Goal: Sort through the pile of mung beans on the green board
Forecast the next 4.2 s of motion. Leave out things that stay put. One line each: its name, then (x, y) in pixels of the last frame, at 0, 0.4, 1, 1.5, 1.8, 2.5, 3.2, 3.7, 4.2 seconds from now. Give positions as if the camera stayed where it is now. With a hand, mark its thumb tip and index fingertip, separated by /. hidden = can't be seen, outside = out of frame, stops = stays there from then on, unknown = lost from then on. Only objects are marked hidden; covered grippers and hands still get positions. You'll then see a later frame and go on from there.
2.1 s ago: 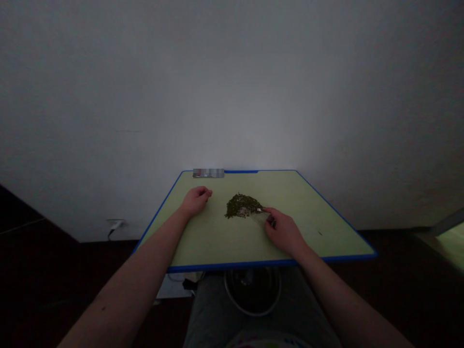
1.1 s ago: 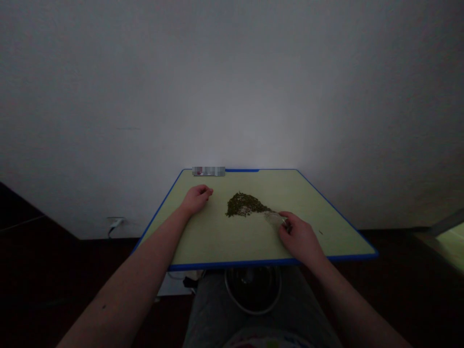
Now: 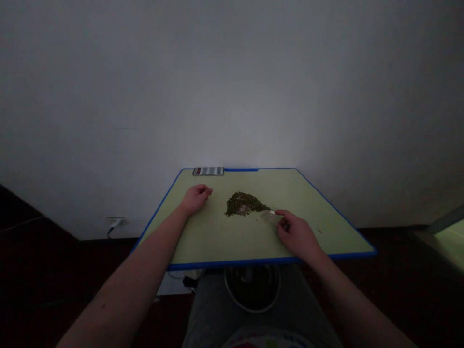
clear plastic protractor: (270, 217) (274, 216) (272, 215) (259, 214) (260, 214) (255, 214) stops
right hand: (280, 225)/(274, 213) (282, 222)/(277, 209) (279, 222)/(275, 210) (268, 220)/(261, 208) (270, 221)/(263, 209) (265, 219)/(258, 207) stops

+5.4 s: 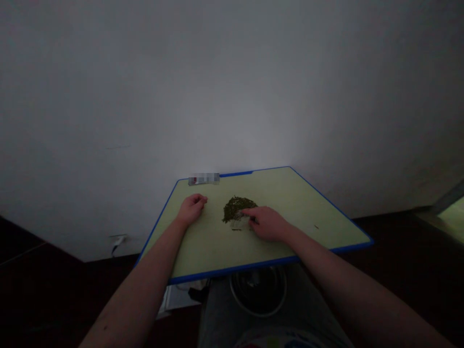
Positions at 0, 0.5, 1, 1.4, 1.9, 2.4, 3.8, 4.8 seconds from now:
clear plastic protractor: (240, 221) (240, 235) (255, 231) (265, 244) (270, 249) (258, 232) (255, 231) (234, 248)
right hand: (252, 221)/(241, 212) (249, 232)/(236, 223) (267, 232)/(256, 220) (279, 245)/(266, 232) (282, 251)/(268, 238) (271, 234)/(259, 222) (265, 231)/(253, 221) (241, 235)/(225, 238)

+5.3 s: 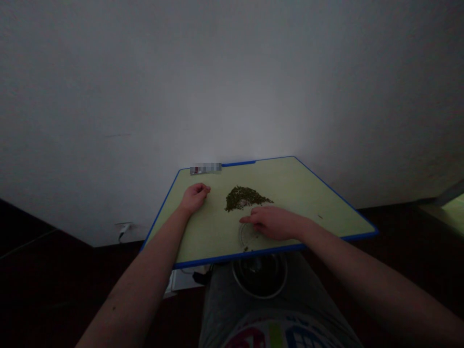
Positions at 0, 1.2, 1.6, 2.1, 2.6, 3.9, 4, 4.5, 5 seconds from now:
clear plastic protractor: (248, 234) (277, 235) (267, 234) (263, 238) (256, 239) (253, 240) (253, 240) (263, 240) (253, 240)
right hand: (256, 227)/(240, 222) (291, 235)/(276, 223) (281, 234)/(267, 224) (276, 237)/(263, 227) (269, 235)/(254, 226) (266, 238)/(251, 228) (267, 238)/(252, 228) (275, 239)/(261, 228) (264, 237)/(251, 227)

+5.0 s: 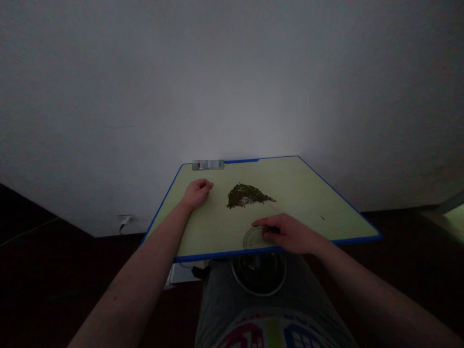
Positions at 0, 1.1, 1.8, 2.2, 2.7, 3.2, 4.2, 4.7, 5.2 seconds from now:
clear plastic protractor: (254, 238) (249, 210) (244, 206) (244, 206) (242, 208) (240, 212) (242, 210) (240, 209) (237, 207)
right hand: (265, 236)/(252, 225) (259, 215)/(252, 203) (251, 209)/(245, 199) (252, 207)/(246, 197) (253, 211)/(243, 200) (252, 214)/(243, 204) (255, 214)/(244, 203) (251, 212)/(241, 201) (245, 208)/(236, 198)

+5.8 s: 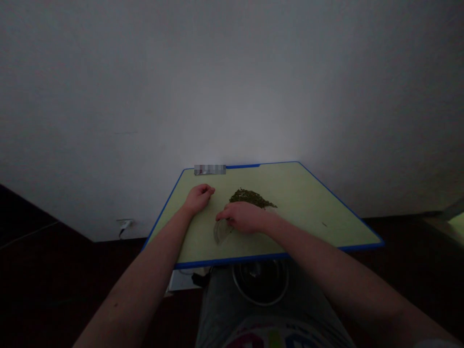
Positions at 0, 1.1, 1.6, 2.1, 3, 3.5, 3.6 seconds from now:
clear plastic protractor: (222, 231) (243, 242) (244, 240) (252, 240) (264, 239) (248, 243) (253, 244)
right hand: (230, 220)/(217, 219) (256, 236)/(240, 229) (255, 233)/(240, 228) (264, 234)/(248, 228) (276, 235)/(261, 227) (260, 236)/(244, 230) (265, 238)/(249, 231)

